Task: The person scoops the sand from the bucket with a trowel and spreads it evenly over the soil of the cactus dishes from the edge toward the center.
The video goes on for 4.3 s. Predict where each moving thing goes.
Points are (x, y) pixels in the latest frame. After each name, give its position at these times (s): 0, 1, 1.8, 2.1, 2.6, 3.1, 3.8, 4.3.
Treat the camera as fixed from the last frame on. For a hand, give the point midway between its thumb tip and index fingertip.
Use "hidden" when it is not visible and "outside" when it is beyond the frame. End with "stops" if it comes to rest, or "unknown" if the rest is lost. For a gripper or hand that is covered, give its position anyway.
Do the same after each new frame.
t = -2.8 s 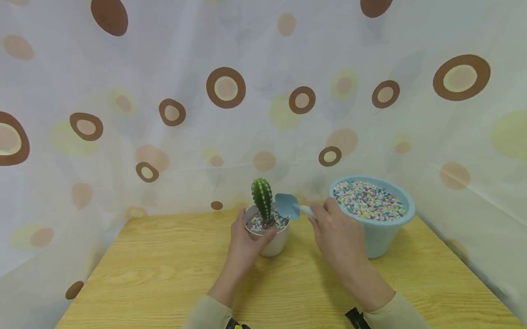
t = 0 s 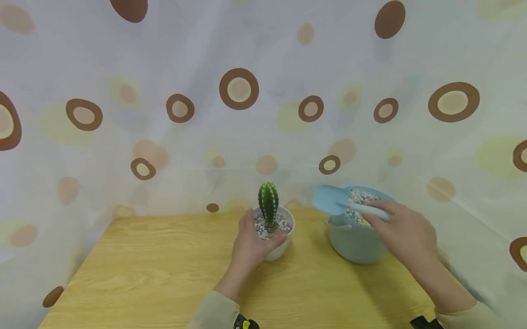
light blue plastic trowel: (347, 205) (384, 206) (394, 211) (398, 214) (400, 216) (399, 219) (390, 217) (381, 216)
right hand: (365, 207) (406, 207) (416, 211) (422, 212) (422, 211) (418, 215) (405, 217) (397, 217)

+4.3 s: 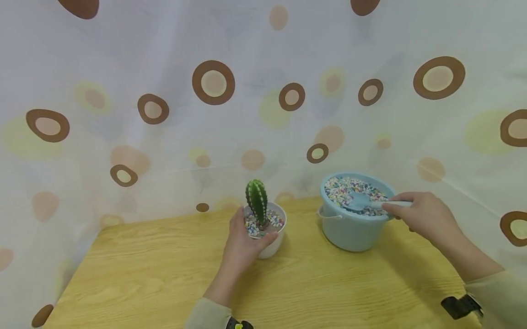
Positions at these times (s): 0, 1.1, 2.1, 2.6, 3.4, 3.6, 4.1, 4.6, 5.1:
light blue plastic trowel: (371, 204) (379, 203) (379, 203) (372, 200) (366, 200) (364, 200) (350, 198) (329, 201) (318, 207)
right hand: (387, 203) (395, 205) (396, 204) (388, 203) (383, 202) (382, 202) (370, 201) (348, 203) (337, 206)

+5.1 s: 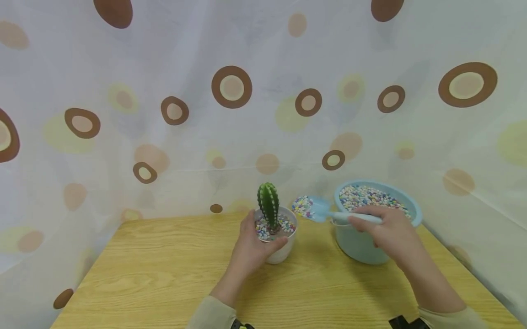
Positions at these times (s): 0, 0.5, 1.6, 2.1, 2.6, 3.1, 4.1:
light blue plastic trowel: (331, 214) (322, 219) (311, 222) (315, 222) (312, 221) (314, 220) (316, 218)
right hand: (351, 214) (341, 221) (330, 221) (333, 221) stops

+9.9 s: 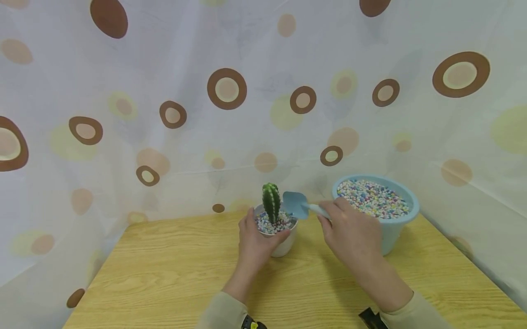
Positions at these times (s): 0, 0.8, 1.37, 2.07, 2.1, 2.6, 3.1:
light blue plastic trowel: (305, 206) (306, 204) (313, 201) (333, 203) (333, 203) (351, 200) (355, 195)
right hand: (323, 209) (325, 207) (333, 204) (352, 204) (353, 204) (369, 200) (374, 194)

